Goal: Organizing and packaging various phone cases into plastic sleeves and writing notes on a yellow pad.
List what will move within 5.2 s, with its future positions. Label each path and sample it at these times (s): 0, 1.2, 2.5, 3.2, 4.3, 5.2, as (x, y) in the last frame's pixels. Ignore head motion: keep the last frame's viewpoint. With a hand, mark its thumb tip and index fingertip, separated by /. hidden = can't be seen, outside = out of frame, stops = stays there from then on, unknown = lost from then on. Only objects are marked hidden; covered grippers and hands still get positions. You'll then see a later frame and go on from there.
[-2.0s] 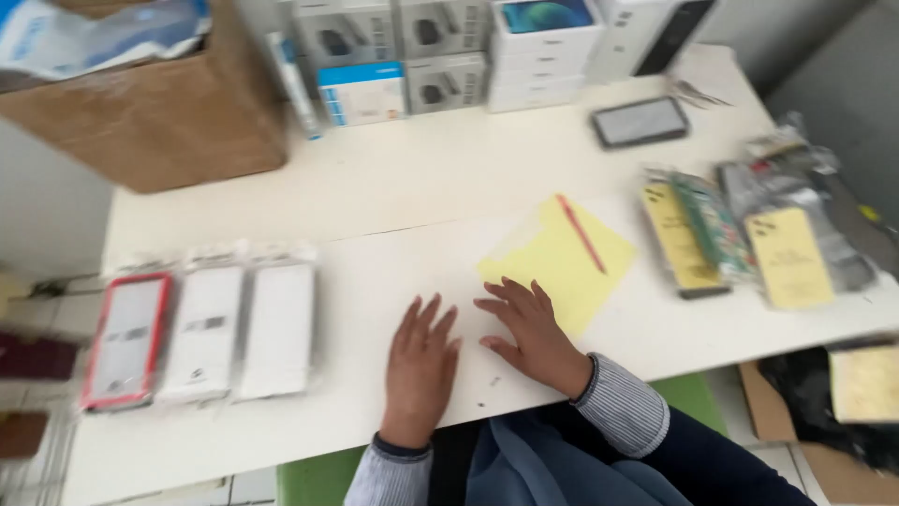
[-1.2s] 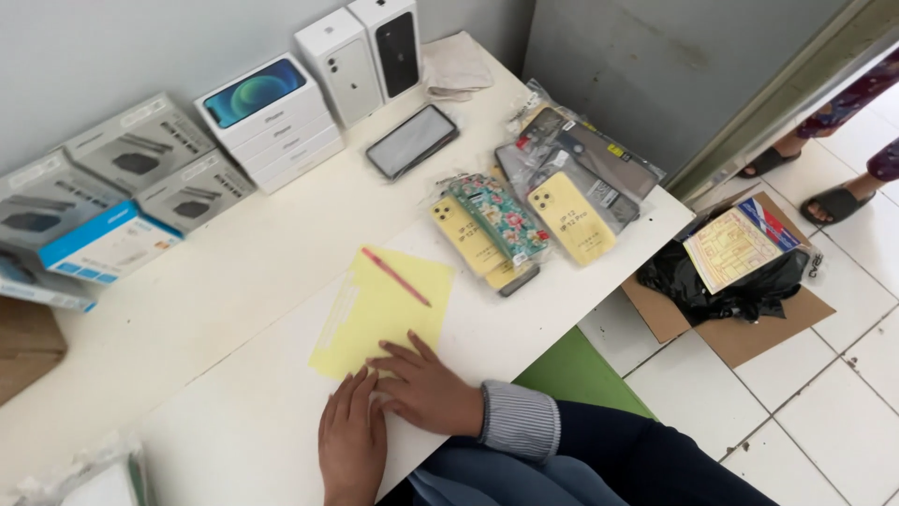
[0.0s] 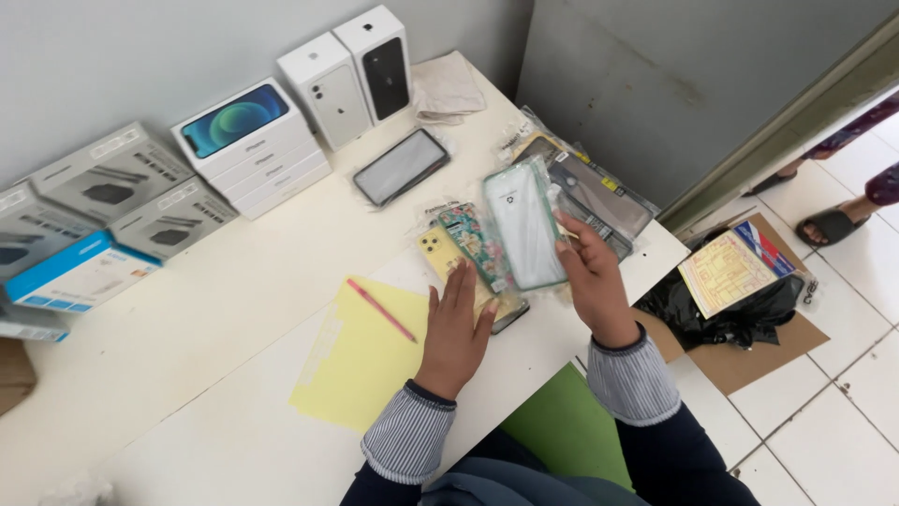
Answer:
green floral phone case: (525, 225) (264, 471) (240, 486) (252, 472) (295, 453) (260, 486)
clear plastic sleeve with red sticker: (524, 222) (253, 474) (228, 485) (242, 472) (288, 452) (253, 486)
white foam insert: (525, 225) (233, 497) outside (223, 496) (274, 472) outside
left hand: (495, 306)/(473, 264) (222, 505)/(225, 454) outside/(203, 474) (193, 491)/(221, 457) (208, 452)/(227, 423) outside/(183, 436)
right hand: (568, 245)/(562, 210) (292, 490)/(306, 426) outside outside (316, 496)/outside outside

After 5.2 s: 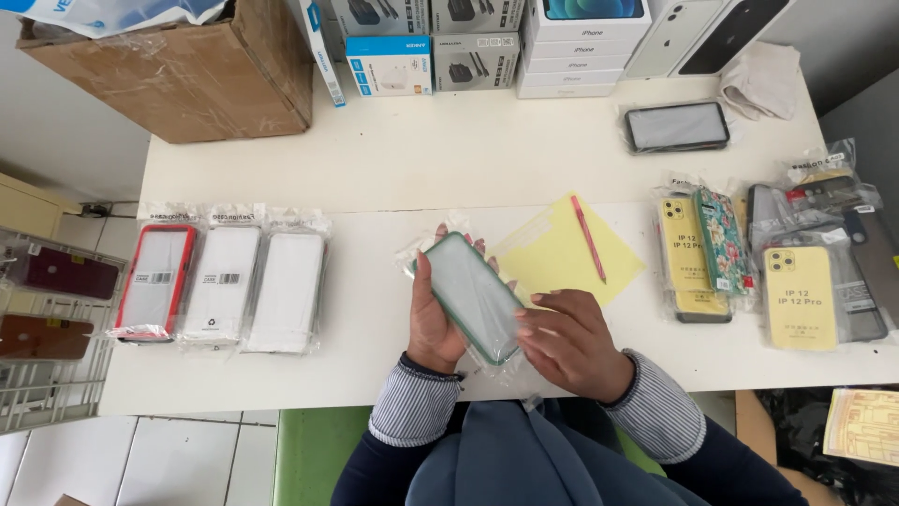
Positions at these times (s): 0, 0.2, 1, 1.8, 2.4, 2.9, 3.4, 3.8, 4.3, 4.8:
green floral phone case: (473, 298) (475, 302) (456, 295) (478, 296) (527, 266) (505, 271) (502, 276) (509, 277) (510, 274) (495, 269)
clear plastic sleeve with red sticker: (471, 295) (472, 299) (454, 297) (479, 299) (533, 272) (518, 273) (513, 277) (514, 276) (516, 276) (500, 268)
left hand: (423, 253)/(445, 225) (423, 254)/(452, 233) (386, 250)/(431, 225) (377, 244)/(430, 217) (471, 265)/(457, 237) (457, 266)/(440, 241) (454, 273)/(429, 245) (469, 292)/(448, 250) (460, 277)/(449, 246) (420, 260)/(432, 246)
right hand: (518, 340)/(516, 332) (514, 344)/(495, 341) (495, 342)/(499, 338) (523, 347)/(532, 340) (579, 306)/(584, 302) (594, 294)/(581, 278) (582, 288)/(588, 298) (586, 291)/(597, 299) (579, 302)/(588, 303) (569, 328)/(554, 295)

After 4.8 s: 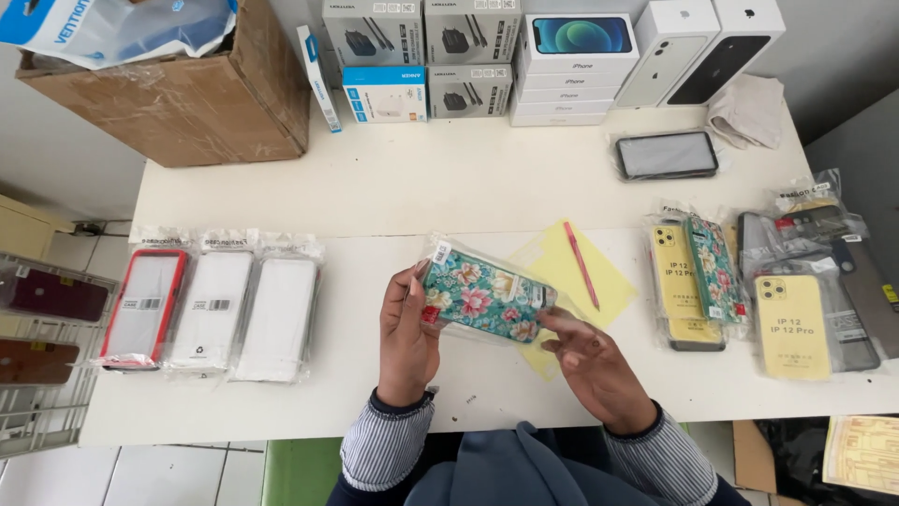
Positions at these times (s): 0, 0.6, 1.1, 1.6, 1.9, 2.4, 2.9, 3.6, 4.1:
green floral phone case: (487, 295) (528, 296) (590, 272) (506, 284) (462, 316) (467, 348) (458, 348) (421, 301) (417, 288)
clear plastic sleeve with red sticker: (492, 295) (403, 255) (446, 287) (408, 290) stops
white foam insert: hidden hidden hidden hidden (464, 315) (469, 347) (462, 349) (476, 393) (500, 210)
left hand: (412, 286)/(424, 271) (332, 255)/(345, 240) (462, 342)/(476, 339) (462, 333)/(444, 282) (414, 307)/(490, 286) (417, 335)/(493, 318) (415, 322)/(496, 316) (371, 272)/(440, 270) (369, 259)/(432, 254)
right hand: (562, 355)/(547, 320) (590, 341)/(575, 327) (621, 317)/(633, 310) (544, 340)/(546, 325) (486, 400)/(487, 382) (471, 345)/(492, 287) (461, 352)/(481, 292) (520, 420)/(514, 410) (503, 185)/(512, 164)

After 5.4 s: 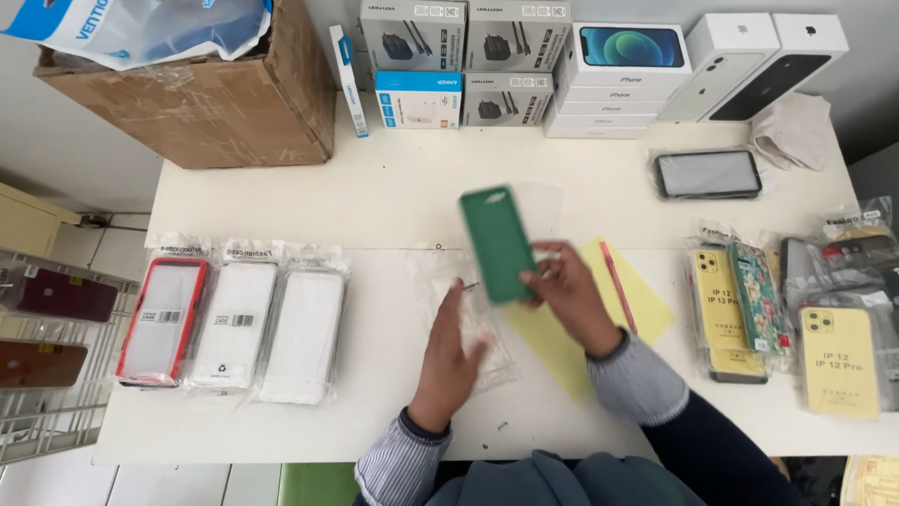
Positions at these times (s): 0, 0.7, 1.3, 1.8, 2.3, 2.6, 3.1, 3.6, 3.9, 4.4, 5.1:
green floral phone case: (499, 245) (490, 225) stops
clear plastic sleeve with red sticker: (461, 316) (440, 313) (492, 356) (528, 303) (486, 362) (469, 350) (457, 346) stops
left hand: (485, 336)/(456, 286) (386, 363)/(397, 363) (424, 400)/(397, 359) (420, 381)/(375, 332) (435, 371)/(380, 305) (428, 329)/(392, 288) (505, 389)/(483, 325) (505, 392)/(479, 326) (505, 391)/(484, 320) (553, 399)/(535, 339) (550, 396)/(541, 343)
right hand: (523, 276)/(533, 250) (505, 288)/(514, 260) (563, 323)/(576, 310) (605, 317)/(628, 320) (550, 387)/(568, 336) (514, 386)/(522, 362) (490, 350)/(478, 330) (464, 311)/(448, 290) (561, 296)/(559, 278) (623, 322)/(636, 324) (564, 273)/(576, 269)

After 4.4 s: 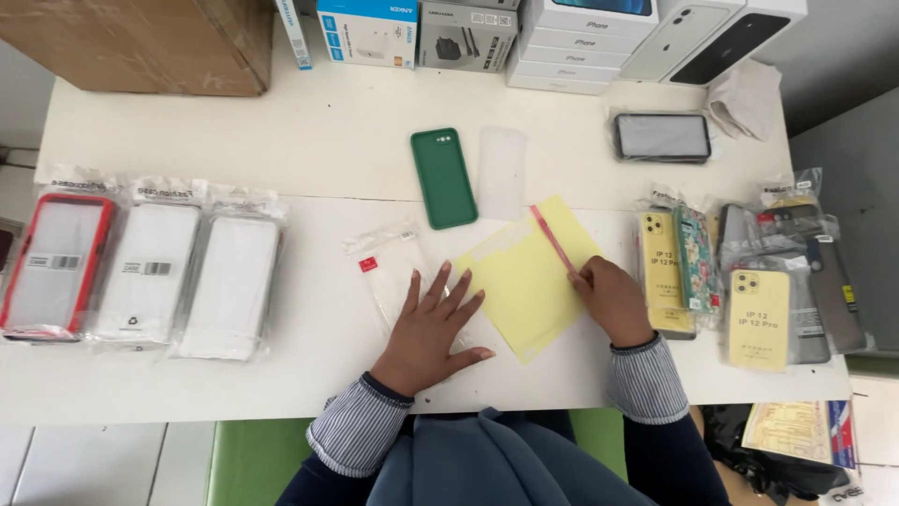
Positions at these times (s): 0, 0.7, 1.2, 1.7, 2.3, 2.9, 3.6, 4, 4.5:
pink pen: (556, 246) (572, 235) (557, 242) stops
right hand: (570, 281)/(583, 283) (516, 230)/(528, 226) (511, 228)/(526, 243) (516, 228)/(529, 243) (519, 228)/(531, 243) stops

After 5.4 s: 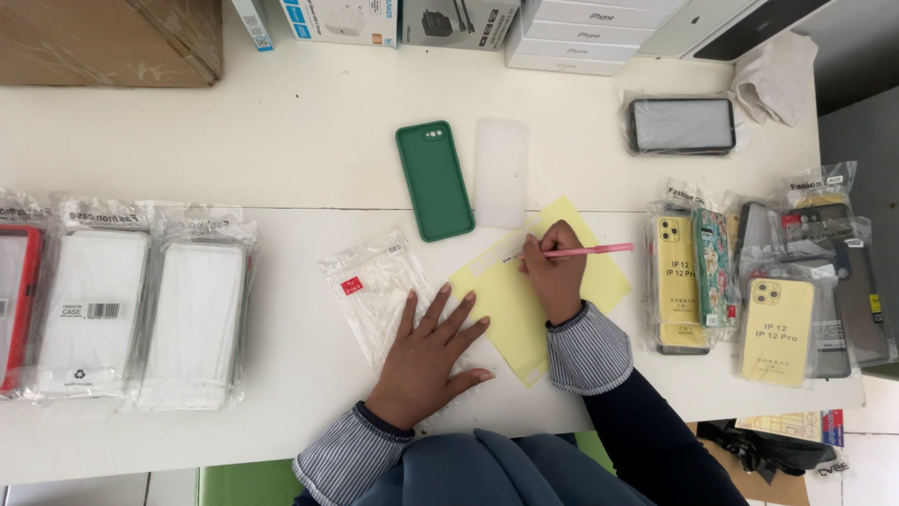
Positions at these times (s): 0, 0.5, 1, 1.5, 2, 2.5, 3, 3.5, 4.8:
green floral phone case: (435, 180) (435, 180) (435, 180) (435, 180) (435, 180) (435, 180) (435, 180) (435, 180) (470, 281)
pink pen: (576, 252) (575, 258) (577, 254) (573, 254) (575, 254) (603, 243) (552, 250) stops
small white sticker label: (508, 259) (508, 259) (508, 259) (508, 259) (508, 259) (508, 259) (508, 259) (513, 256) (525, 284)
left hand: (493, 375)/(487, 319) (491, 372)/(485, 318) (493, 366)/(487, 311) (494, 365)/(488, 311) (494, 365)/(489, 312) (494, 366)/(489, 313) (461, 349)/(479, 328) (465, 314)/(453, 289) (418, 345)/(427, 337)
right hand: (529, 236)/(549, 255) (527, 235)/(545, 255) (530, 232)/(548, 253) (526, 234)/(547, 254) (529, 234)/(549, 253) (548, 225)/(568, 237) (548, 279)/(563, 253) (518, 265)/(519, 251) (534, 284)/(533, 292)

